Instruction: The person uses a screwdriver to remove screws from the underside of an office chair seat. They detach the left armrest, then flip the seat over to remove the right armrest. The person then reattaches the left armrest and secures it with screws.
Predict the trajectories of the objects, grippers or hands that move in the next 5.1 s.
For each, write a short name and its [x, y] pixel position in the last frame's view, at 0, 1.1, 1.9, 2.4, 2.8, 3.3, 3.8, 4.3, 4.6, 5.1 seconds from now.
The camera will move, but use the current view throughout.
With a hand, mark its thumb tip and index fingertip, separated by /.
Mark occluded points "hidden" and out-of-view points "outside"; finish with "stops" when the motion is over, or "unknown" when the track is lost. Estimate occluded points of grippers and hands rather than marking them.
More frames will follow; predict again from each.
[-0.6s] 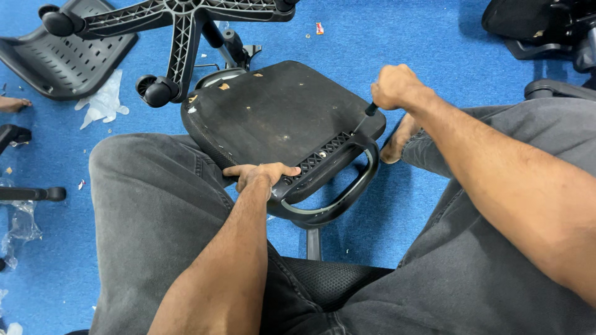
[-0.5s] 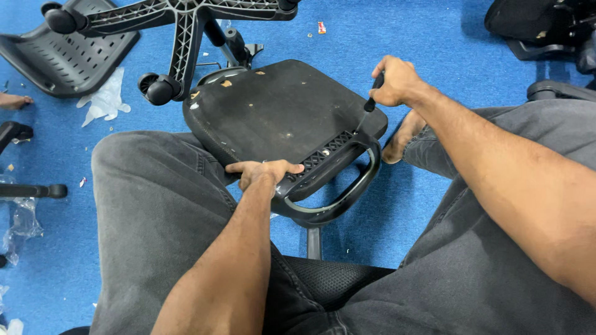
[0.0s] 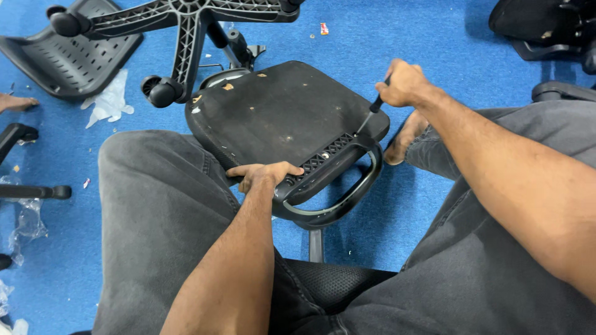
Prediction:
black-handled screwdriver: [375, 106] [370, 95] [379, 96] [376, 98] [378, 97] [377, 95] [376, 95] [384, 98] stops
black plastic loop armrest: [331, 180] [318, 174] [323, 173] [320, 173] [320, 172] [322, 171] stops
left hand: [297, 171]/[224, 172] [326, 158]/[326, 134] [329, 165]/[332, 134] stops
right hand: [378, 87]/[394, 78] [362, 71]/[379, 69] [383, 68]/[394, 69] [376, 78]/[390, 66] [379, 75]/[395, 77] [383, 84]/[386, 62] [375, 74]/[391, 72] [384, 79]/[396, 79] [381, 78]/[392, 72] [387, 82]/[396, 78]

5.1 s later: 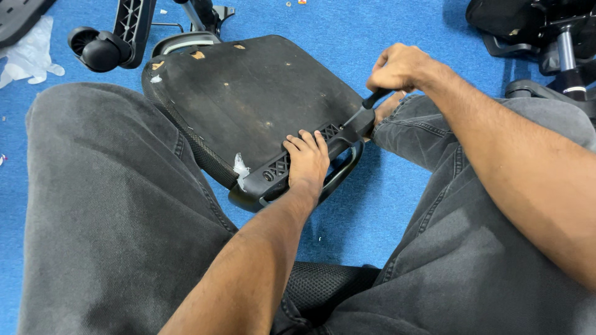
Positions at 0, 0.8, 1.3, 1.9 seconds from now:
left hand: [307, 166]/[317, 129] [309, 166]/[318, 131] [315, 166]/[315, 127] [322, 152]/[304, 141]
right hand: [375, 82]/[384, 80] [374, 76]/[391, 79] [378, 91]/[390, 89] [379, 86]/[392, 89]

